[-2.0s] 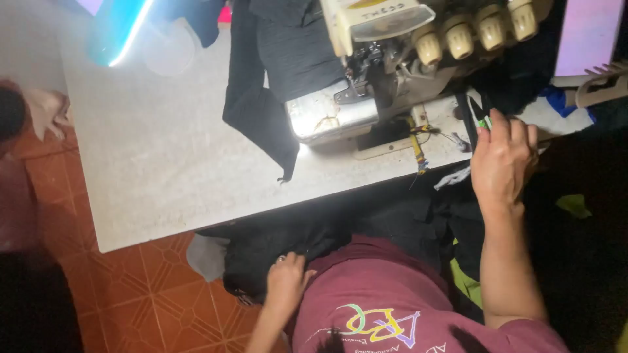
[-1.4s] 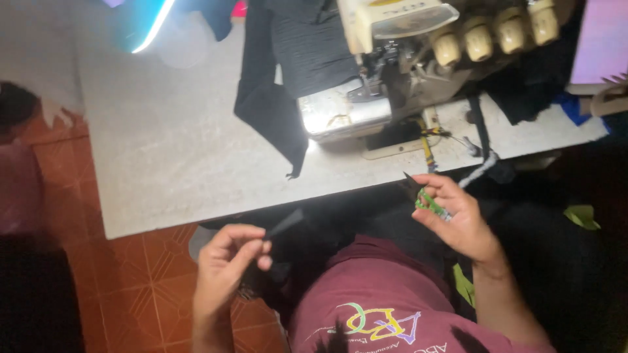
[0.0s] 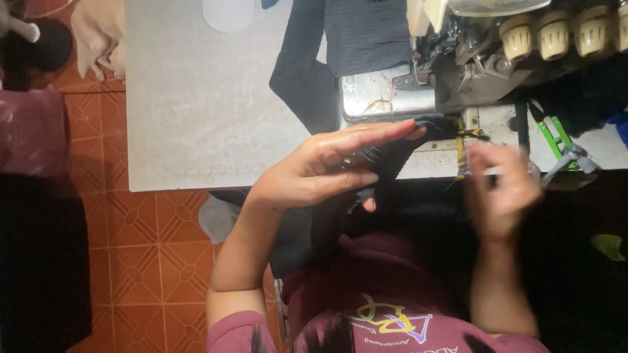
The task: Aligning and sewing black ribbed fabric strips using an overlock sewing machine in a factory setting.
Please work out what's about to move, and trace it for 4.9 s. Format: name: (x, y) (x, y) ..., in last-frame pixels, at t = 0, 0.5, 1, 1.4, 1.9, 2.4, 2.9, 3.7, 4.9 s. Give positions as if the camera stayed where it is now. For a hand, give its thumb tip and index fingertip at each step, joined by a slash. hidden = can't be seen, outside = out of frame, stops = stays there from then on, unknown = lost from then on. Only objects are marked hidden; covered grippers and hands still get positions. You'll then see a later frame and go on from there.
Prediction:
black ribbed fabric strip: (388, 165) (379, 174) (435, 153) (414, 175) (358, 198) (436, 196) (399, 137) (400, 135) (409, 122)
black ribbed fabric strip: (366, 39) (366, 39) (366, 39) (366, 39) (366, 39) (366, 39) (366, 39) (366, 39) (308, 30)
left hand: (377, 179)/(406, 126) (360, 185)/(391, 150) (402, 212)/(399, 155) (369, 229)/(356, 229) (334, 170)/(328, 160) (414, 186)/(416, 183) (386, 90)/(371, 97) (386, 77)/(368, 68) (283, 66)/(291, 75)
right hand: (475, 154)/(468, 152) (437, 150)/(428, 141) (438, 119)/(428, 120) (454, 109)/(449, 106) (402, 240)/(394, 232) (389, 211)/(387, 179) (403, 161)/(397, 154) (404, 181)/(400, 178) (410, 175)/(402, 170)

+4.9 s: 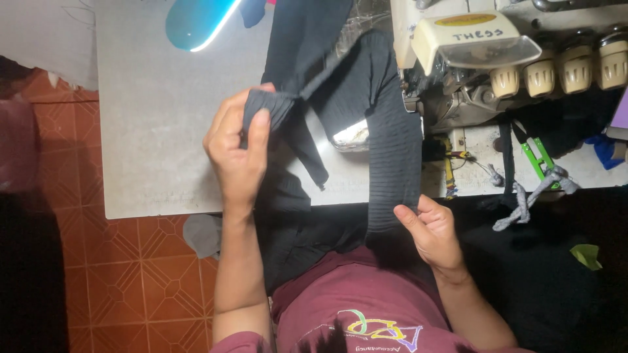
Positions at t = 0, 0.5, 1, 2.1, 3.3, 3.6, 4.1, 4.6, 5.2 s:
green thread snips: (535, 154) (524, 151) (423, 187) (537, 156) (552, 166) stops
black ribbed fabric strip: (394, 152) (385, 137) (372, 140) (391, 130) (391, 130) (391, 130) (393, 148) (403, 159) (397, 165)
black ribbed fabric strip: (289, 64) (274, 101) (261, 115) (305, 148) (321, 155) (317, 152) (323, 162) hidden hidden
left hand: (264, 105)/(273, 113) (260, 192)/(259, 193) (259, 212)/(258, 211) (297, 139)/(271, 122) (347, 250)/(342, 246) (318, 184)/(305, 163) (345, 216)/(347, 206) (360, 168)/(403, 151) (337, 163)/(391, 141)
right hand: (398, 203)/(389, 197) (513, 155)/(524, 141) (429, 191)/(420, 188) (526, 144)/(546, 131) (560, 222)/(566, 219) (456, 179)/(464, 167) (383, 218)/(385, 206) (400, 248)/(405, 242) (382, 238)/(378, 232)

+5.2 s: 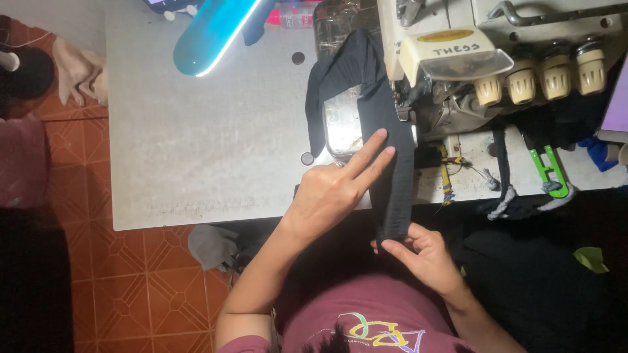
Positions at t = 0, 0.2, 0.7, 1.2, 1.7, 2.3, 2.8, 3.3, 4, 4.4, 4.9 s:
black ribbed fabric strip: (394, 172) (396, 172) (389, 169) (394, 173) (393, 180) (392, 180) (383, 117) (374, 90) (350, 41) (376, 120) (350, 120)
left hand: (337, 171)/(388, 148) (337, 171)/(387, 148) (331, 174)/(383, 148) (344, 170)/(389, 152) (336, 180)/(386, 152) (352, 175)/(388, 156) (380, 172)/(392, 144) (384, 156)/(384, 112) (379, 80)/(371, 34) (362, 121)/(344, 144) (338, 153)/(385, 129)
right hand: (383, 243)/(379, 237) (384, 240)/(388, 239) (386, 267)/(389, 250) (380, 218)/(385, 201) (385, 244)/(411, 209) (384, 233)/(394, 207) (386, 199)/(406, 166) (392, 169)/(399, 139) (399, 177)/(408, 146) (407, 197)/(407, 174) (406, 146)/(404, 132)

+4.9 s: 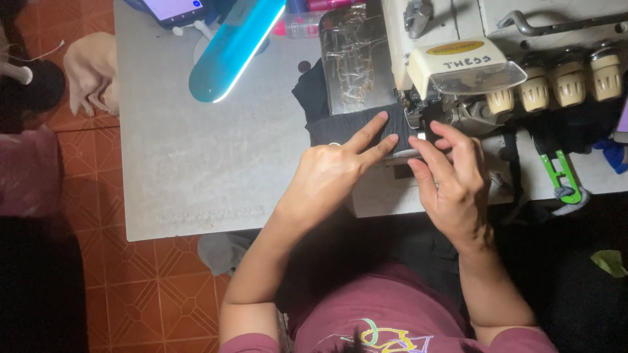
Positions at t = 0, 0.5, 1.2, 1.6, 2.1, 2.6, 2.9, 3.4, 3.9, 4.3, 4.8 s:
black ribbed fabric strip: (358, 127) (349, 116) (359, 111) (365, 127) (400, 165) (403, 182) (397, 184) (397, 178) (395, 172) (397, 171) (399, 166)
left hand: (347, 161)/(393, 136) (346, 142)/(387, 121) (366, 246)/(351, 254) (339, 185)/(336, 183) (379, 148)/(385, 118) (396, 149)/(382, 112) (388, 136)/(379, 100) (382, 165)/(380, 136) (380, 165)/(381, 138) stops
right hand: (415, 154)/(414, 140) (415, 154)/(422, 136) (396, 189)/(380, 167) (405, 194)/(394, 173) (388, 211)/(383, 197) (390, 266)/(381, 261) (384, 282)/(371, 274) (382, 269)/(363, 257) (379, 260)/(362, 253) (378, 254)/(366, 246) (383, 238)/(400, 252)

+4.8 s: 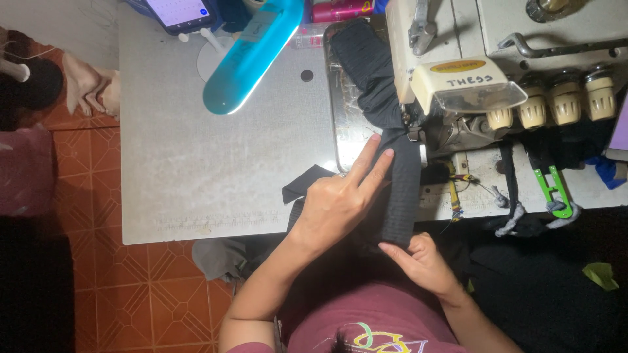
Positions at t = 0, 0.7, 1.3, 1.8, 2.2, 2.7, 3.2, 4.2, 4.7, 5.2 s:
black ribbed fabric strip: (400, 176) (397, 137) (391, 125) (394, 136) (394, 135) (401, 161) (385, 124) (349, 85) stops
black ribbed fabric strip: hidden hidden hidden hidden hidden hidden hidden (292, 147) (353, 227) (396, 186)
left hand: (380, 177)/(388, 150) (381, 177)/(393, 153) (383, 180)/(394, 158) (390, 191)/(398, 168) (383, 185)/(402, 165) (400, 185)/(394, 133) (405, 151)/(379, 79) (336, 213)/(323, 173) (348, 232)/(354, 222) (377, 186)/(408, 169)
right hand: (382, 247)/(399, 261) (394, 222)/(388, 210) (403, 186)/(403, 181) (403, 204)/(411, 183) (398, 221)/(409, 195) (397, 207)/(413, 175) (402, 192)/(404, 164) (376, 229)/(370, 213) (372, 268)/(354, 220) (377, 225)/(369, 223)

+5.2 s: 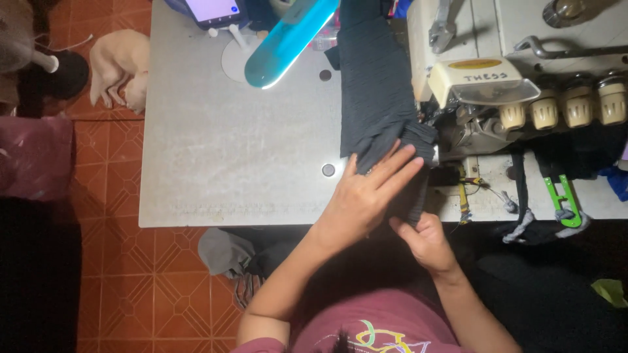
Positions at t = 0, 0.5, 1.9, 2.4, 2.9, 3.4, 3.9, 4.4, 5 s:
black ribbed fabric strip: (407, 181) (405, 211) (407, 210) (405, 210) (405, 209) (408, 211) (408, 211) (407, 211) (411, 205)
left hand: (390, 178)/(422, 161) (411, 185)/(411, 155) (415, 176)/(418, 154) (414, 168)/(414, 138) (417, 164)/(416, 134) (413, 179)/(422, 159) stops
right hand: (386, 221)/(378, 219) (388, 258)/(383, 266) (385, 268)/(366, 258) (388, 266)/(370, 255) (389, 260)/(373, 253) (387, 258)/(370, 264) (387, 252)/(370, 256) (386, 251)/(369, 256) (388, 245)/(372, 249)

